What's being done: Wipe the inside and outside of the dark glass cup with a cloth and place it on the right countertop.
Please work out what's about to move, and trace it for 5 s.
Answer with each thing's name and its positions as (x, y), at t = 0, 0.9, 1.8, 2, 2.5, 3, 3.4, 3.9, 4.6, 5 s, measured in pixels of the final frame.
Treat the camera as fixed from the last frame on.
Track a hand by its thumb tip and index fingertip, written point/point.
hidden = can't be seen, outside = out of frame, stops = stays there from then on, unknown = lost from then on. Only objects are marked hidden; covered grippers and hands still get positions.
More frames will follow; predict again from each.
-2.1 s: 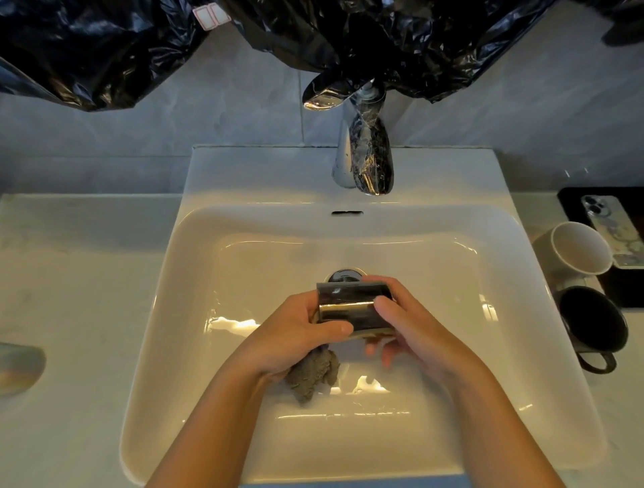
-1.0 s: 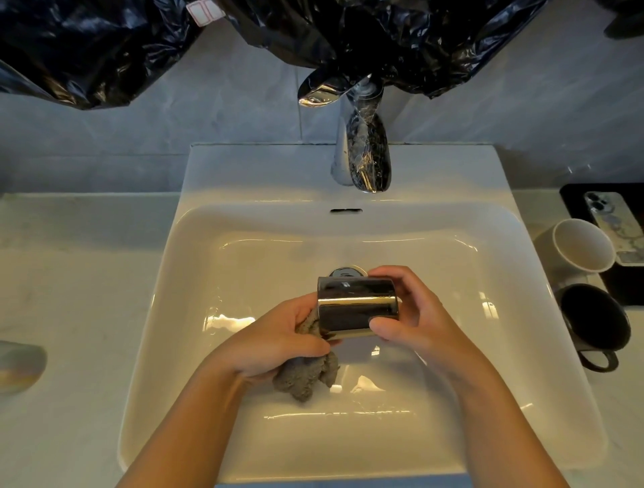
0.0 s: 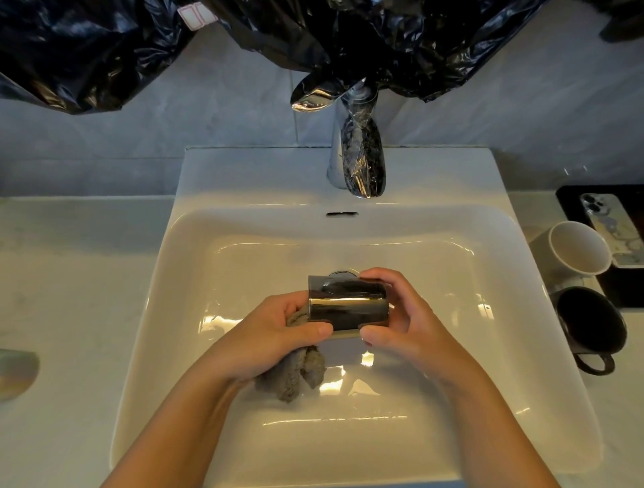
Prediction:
dark smoked glass cup: (348, 305) (348, 303) (347, 306) (353, 306) (350, 311) (345, 315) (388, 280) (359, 295) (351, 301) (351, 298)
gray cloth: (296, 364) (307, 360) (308, 361) (312, 360) (310, 364) (302, 361) (278, 292) (312, 287) (312, 294) (317, 296)
left hand: (337, 325)/(344, 302) (337, 325)/(345, 301) (339, 331)/(346, 308) (351, 326)/(354, 307) (352, 332)/(350, 310) (342, 334)/(342, 313) (270, 285)/(279, 268) (307, 279)/(307, 253) (307, 272)/(310, 240) (323, 283)/(341, 253)
right hand: (359, 333)/(360, 280) (342, 337)/(355, 279) (346, 335)/(351, 277) (352, 320)/(356, 285) (346, 333)/(353, 286) (342, 346)/(341, 296) (394, 300)/(392, 264) (354, 310)/(363, 255) (329, 357)/(359, 260) (341, 342)/(357, 265)

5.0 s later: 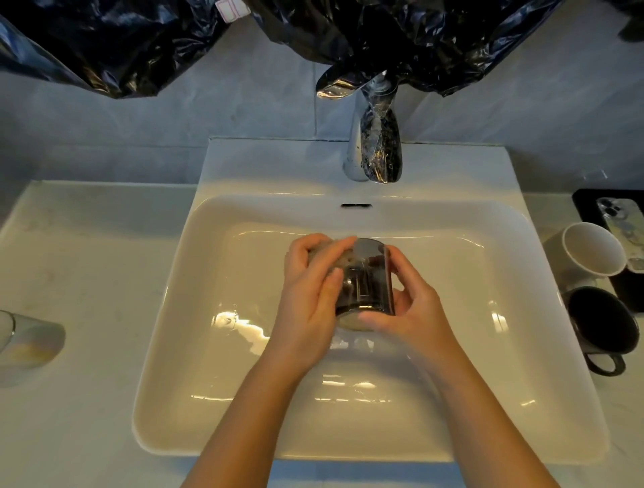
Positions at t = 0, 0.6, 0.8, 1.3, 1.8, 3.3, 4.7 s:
dark smoked glass cup: (362, 282) (366, 280) (364, 284) (356, 277) (351, 293) (359, 286) (361, 272)
gray cloth: (330, 277) (324, 283) (320, 284) (333, 264) (332, 269) (334, 274) (317, 278)
left hand: (337, 264)/(355, 238) (358, 307)/(350, 249) (359, 324)/(342, 246) (325, 251)/(346, 222) (351, 264)/(356, 260) (344, 263)/(361, 260) (351, 298)/(330, 239)
right hand: (351, 323)/(370, 251) (356, 315)/(370, 247) (366, 320)/(368, 247) (355, 318)/(369, 247) (344, 332)/(359, 257) (351, 321)/(370, 252) (358, 321)/(370, 253)

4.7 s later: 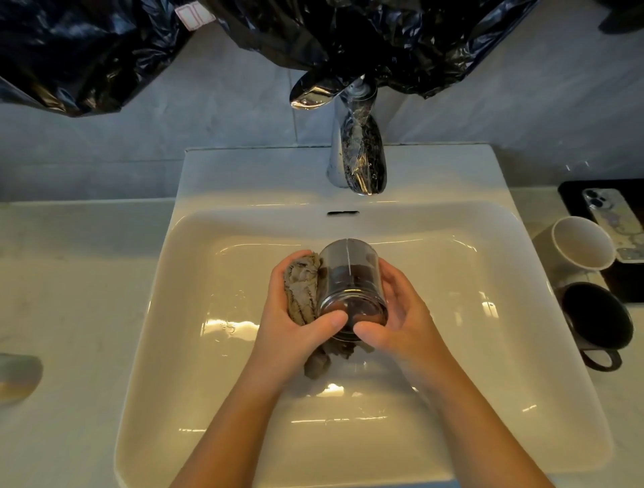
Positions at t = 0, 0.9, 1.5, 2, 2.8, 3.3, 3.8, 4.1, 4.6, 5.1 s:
dark smoked glass cup: (351, 287) (337, 318) (330, 326) (344, 296) (352, 302) (360, 299) (346, 312) (343, 298) (345, 303) (343, 317)
gray cloth: (305, 297) (325, 281) (295, 300) (295, 302) (339, 312) (345, 320) (302, 329) (294, 317) (306, 301) (327, 282)
left hand: (341, 317)/(316, 253) (330, 275)/(346, 274) (318, 318)/(318, 269) (340, 340)/(314, 252) (344, 306)/(361, 304) (355, 313)/(368, 319) (337, 368)/(341, 264) (335, 340)/(329, 254) (304, 310)/(311, 279) (331, 288)/(359, 268)
right hand: (351, 341)/(359, 265) (322, 364)/(336, 278) (330, 370)/(334, 281) (344, 359)/(353, 267) (332, 350)/(356, 270) (334, 346)/(359, 273) (338, 363)/(352, 273) (347, 352)/(372, 245) (338, 357)/(360, 264) (330, 358)/(346, 271)

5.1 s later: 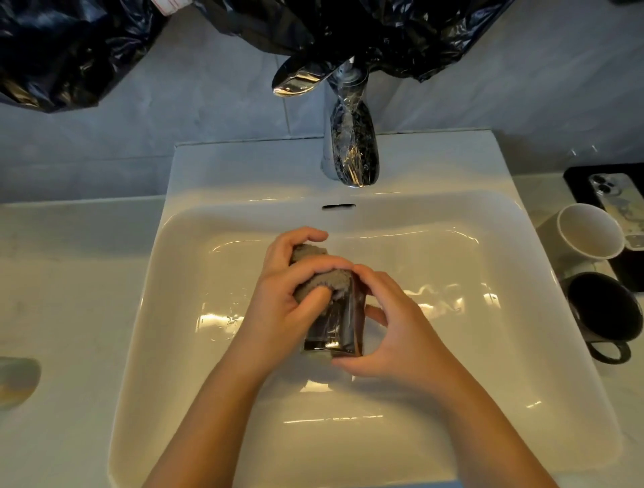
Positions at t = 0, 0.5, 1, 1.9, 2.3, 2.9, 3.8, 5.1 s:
dark smoked glass cup: (337, 315) (346, 310) (339, 297) (347, 305) (340, 283) (328, 306) (324, 299) outside
gray cloth: (320, 280) (324, 301) (294, 304) (322, 282) (313, 357) (294, 359) (302, 352) (565, 338)
left hand: (324, 285)/(353, 264) (352, 316)/(353, 286) (336, 341)/(317, 276) (348, 283)/(355, 276) (288, 283)/(327, 292) (292, 274)/(297, 282) (270, 266)/(309, 276) (596, 313)/(589, 290)
right hand: (325, 358)/(340, 268) (324, 356)/(336, 272) (330, 351)/(352, 249) (329, 347)/(348, 262) (318, 333)/(361, 249) (333, 338)/(349, 246) (326, 334)/(348, 263) outside

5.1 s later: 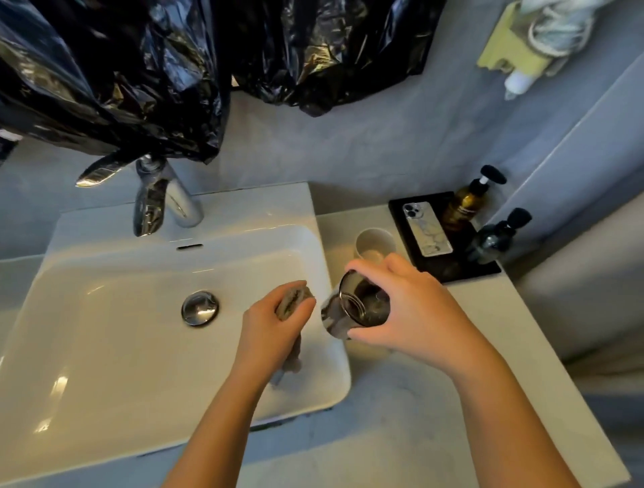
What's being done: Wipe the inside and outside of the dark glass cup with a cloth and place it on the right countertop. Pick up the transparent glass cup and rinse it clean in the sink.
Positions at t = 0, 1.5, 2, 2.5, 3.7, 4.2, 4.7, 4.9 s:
dark smoked glass cup: (355, 305) (383, 355) stops
gray cloth: (291, 317) (220, 339) outside outside outside stops
transparent glass cup: outside outside outside outside outside (136, 353) (215, 340) (201, 334)
left hand: (309, 299)/(308, 285) (236, 318)/(232, 304) outside outside outside (99, 356)/(90, 339) (124, 301)/(127, 287) (109, 271)/(113, 250)
right hand: (345, 328)/(340, 262) (285, 349)/(283, 311) (53, 430)/(69, 405) outside/(42, 442) (18, 437)/(28, 422) (91, 401)/(110, 336) (185, 310)/(185, 331) (165, 308)/(169, 322)

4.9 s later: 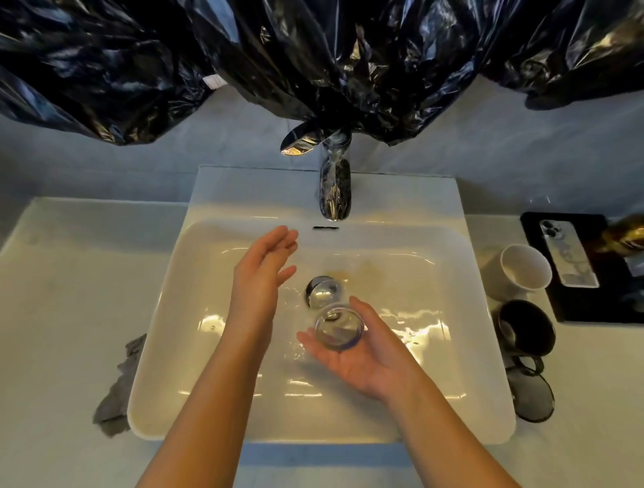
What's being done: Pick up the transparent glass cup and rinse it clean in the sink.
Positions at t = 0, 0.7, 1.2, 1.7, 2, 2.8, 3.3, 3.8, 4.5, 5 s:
transparent glass cup: (339, 326) (328, 271) (341, 270) (340, 268) (334, 266) (338, 270) (340, 271) (339, 270) (330, 274) (330, 271)
chrome faucet lever handle: (303, 140) (320, 119) stops
left hand: (284, 248)/(286, 225) (308, 182)/(307, 121) (324, 285)/(327, 271) (342, 298)/(367, 284) (343, 287)/(340, 281) (338, 293)/(348, 285) (349, 298)/(356, 281) (352, 286)/(352, 288) (339, 281)/(344, 277) (327, 269)/(345, 265)
right hand: (336, 300)/(316, 309) (303, 301)/(338, 258) (331, 304)/(341, 258) (363, 254)/(350, 238) (355, 257)/(339, 243) (365, 253)/(334, 253) (364, 256)/(334, 256) (362, 260)/(333, 258) (357, 255)/(323, 266) (340, 259)/(332, 254)

